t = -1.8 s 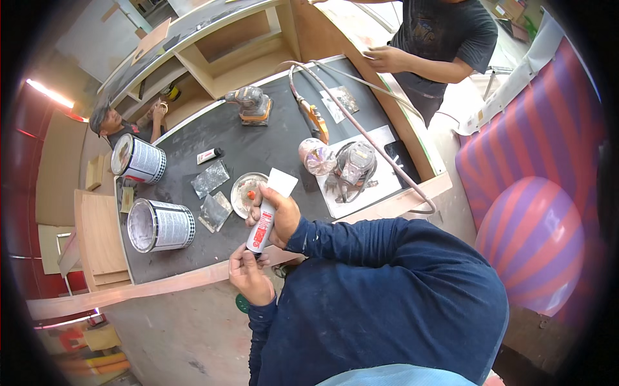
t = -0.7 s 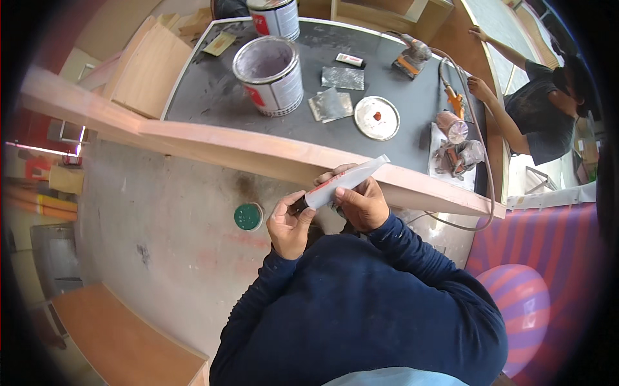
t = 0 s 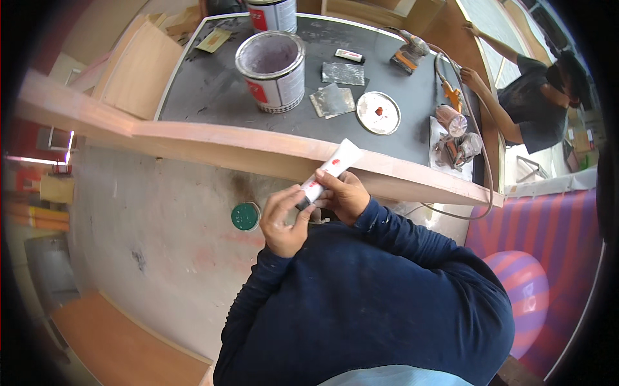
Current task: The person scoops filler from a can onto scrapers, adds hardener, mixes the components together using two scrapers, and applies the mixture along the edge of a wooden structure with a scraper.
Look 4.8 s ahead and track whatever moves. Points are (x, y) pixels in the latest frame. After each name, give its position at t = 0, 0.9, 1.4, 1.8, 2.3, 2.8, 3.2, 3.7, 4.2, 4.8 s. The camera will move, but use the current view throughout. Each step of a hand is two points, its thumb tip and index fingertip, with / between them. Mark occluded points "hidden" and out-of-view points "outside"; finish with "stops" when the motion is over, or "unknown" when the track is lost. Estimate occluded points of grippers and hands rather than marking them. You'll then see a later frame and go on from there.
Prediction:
large white hardener tube with black cap: (328, 174) (409, 120) (410, 108) stops
dark metal scraper with crusted grip: (331, 98) (331, 98) (324, 106) (325, 112) (254, 125) (264, 141) (251, 164) (229, 194) (233, 213) (258, 201)
metal scraper with pinkish smears: (345, 103) (345, 103) (345, 103) (345, 103) (329, 108) (336, 106) (313, 111) (251, 196) (258, 236) (310, 227)
left hand: (311, 204)/(307, 194) (332, 123)/(329, 100) (318, 122)/(313, 91) (321, 119)/(313, 98) (232, 114)/(245, 107) (246, 145)/(247, 134) (227, 164)/(238, 153) (222, 194)/(220, 185) (225, 209)/(224, 203) (254, 202)/(247, 195)
right hand: (319, 179)/(316, 178) (409, 130)/(417, 114) (401, 130)/(406, 112) (378, 136)/(380, 124) (339, 114)/(341, 97) (339, 106)/(342, 89) (326, 109)/(328, 109) (259, 201)/(259, 185) (265, 227)/(260, 214) (320, 224)/(315, 216)

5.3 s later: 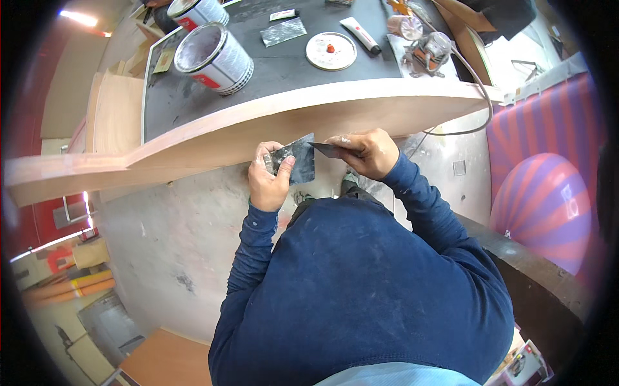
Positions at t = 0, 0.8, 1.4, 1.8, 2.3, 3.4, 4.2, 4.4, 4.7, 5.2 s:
dark metal scraper with crusted grip: (294, 160) (391, 131) (363, 157) (326, 165) (301, 179) (257, 227) (244, 238) (236, 235) (243, 239) (245, 237)
metal scraper with pinkish smears: (330, 150) (388, 166) (443, 138) (490, 125) (511, 105) (460, 106) (392, 110) (437, 112) (409, 122) (434, 124)
pinkish air hose: (469, 68) (469, 68) (469, 68) (453, 64) (461, 49) (461, 38) stops
left hand: (289, 156)/(280, 150) (392, 139)/(388, 135) (363, 146)/(352, 154) (326, 162)/(320, 161) (296, 175)/(292, 174) (251, 214)/(246, 216) (241, 228)/(224, 234) (233, 229)/(221, 225) (233, 232)/(219, 236) (247, 230)/(237, 234)
right hand: (343, 154)/(333, 142) (400, 161)/(396, 154) (459, 140)/(455, 129) (500, 132)/(499, 123) (518, 106)/(515, 101) (472, 105)/(476, 106) (404, 114)/(408, 109) (452, 115)/(453, 117) (425, 114)/(425, 113) (442, 119)/(442, 112)

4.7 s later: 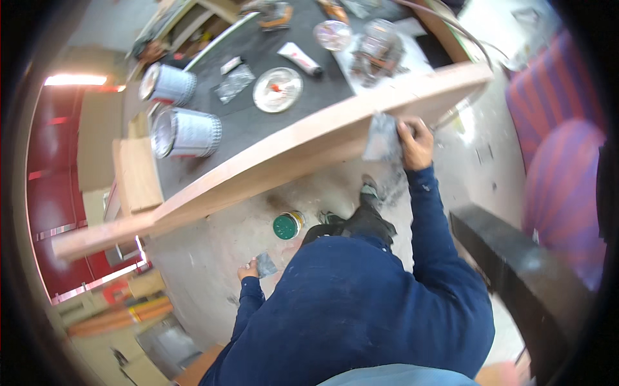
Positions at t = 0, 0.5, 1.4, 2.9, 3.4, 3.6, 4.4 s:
dark metal scraper with crusted grip: (264, 264) (268, 262) (287, 239) (297, 245) (294, 252) (290, 252) (192, 234)
metal scraper with pinkish smears: (384, 137) (400, 139) (434, 69) (401, 94) (383, 98) (339, 158) (274, 163)
left hand: (254, 260)/(244, 264) (268, 256)/(260, 260) (285, 235)/(282, 240) (296, 243)/(290, 248) (292, 246)/(292, 250) (288, 245)/(283, 249) (197, 233)/(208, 240)
right hand: (399, 125)/(400, 122) (406, 133)/(406, 124) (441, 73)/(439, 68) (413, 100)/(414, 95) (389, 109)/(388, 96) (342, 156)/(347, 148) (275, 156)/(273, 147)

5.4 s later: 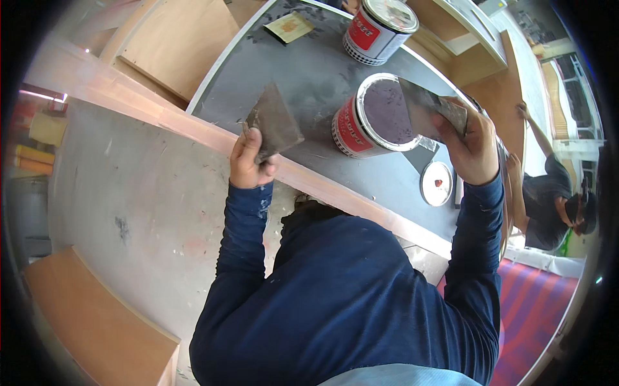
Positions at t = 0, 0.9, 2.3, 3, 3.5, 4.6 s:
dark metal scraper with crusted grip: (273, 123) (294, 115) (294, 106) (321, 106) (352, 135) (308, 110)
metal scraper with pinkish smears: (430, 111) (426, 118) (367, 132) (379, 128) (439, 102) (414, 168)
left hand: (250, 130)/(267, 130) (281, 131)/(285, 113) (280, 114)/(273, 105) (305, 110)/(302, 99) (340, 133)/(331, 123) (289, 101)/(289, 89)
right hand: (435, 118)/(436, 103) (430, 122)/(430, 113) (374, 157)/(357, 138) (380, 157)/(370, 137) (440, 129)/(442, 102) (421, 165)/(425, 153)

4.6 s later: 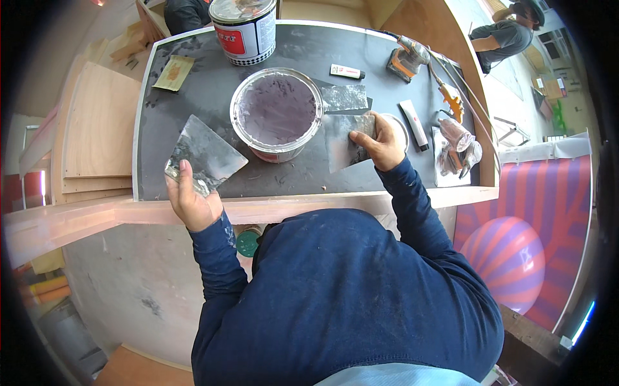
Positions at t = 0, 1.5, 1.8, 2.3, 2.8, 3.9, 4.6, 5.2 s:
dark metal scraper with crusted grip: (204, 156) (213, 154) (213, 154) (214, 152) (195, 165) (201, 151) (254, 134) (244, 135)
metal scraper with pinkish smears: (349, 141) (369, 124) (368, 124) (365, 115) (271, 99) (292, 105) (297, 140) (286, 138)
left hand: (182, 161)/(179, 148) (190, 160)/(188, 148) (190, 159)/(188, 147) (191, 156)/(190, 143) (174, 173)/(172, 159) (178, 163)/(178, 151) (242, 130)/(249, 113) (229, 141)/(232, 119)
right hand: (353, 135)/(355, 120) (391, 116)/(380, 109) (396, 112)/(380, 107) (380, 107)/(373, 96) (283, 104)/(281, 99) (311, 109)/(302, 97) (324, 151)/(311, 138) (318, 160)/(276, 159)

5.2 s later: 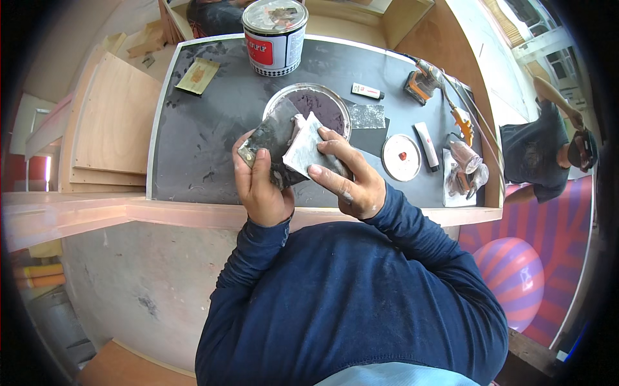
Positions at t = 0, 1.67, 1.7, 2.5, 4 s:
dark metal scraper with crusted grip: (274, 145) (343, 188) (336, 178) (354, 171) (328, 214)
metal scraper with pinkish smears: (314, 152) (402, 138) (409, 139) (405, 161) (402, 166)
left hand: (260, 149)/(262, 129) (317, 188)/(305, 166) (312, 184)/(302, 162) (338, 178)/(323, 156) (315, 226)/(299, 207)
right hand: (341, 174)/(307, 170) (407, 149)/(411, 135) (415, 148)/(420, 134) (407, 184)/(411, 161) (415, 174)/(404, 163)

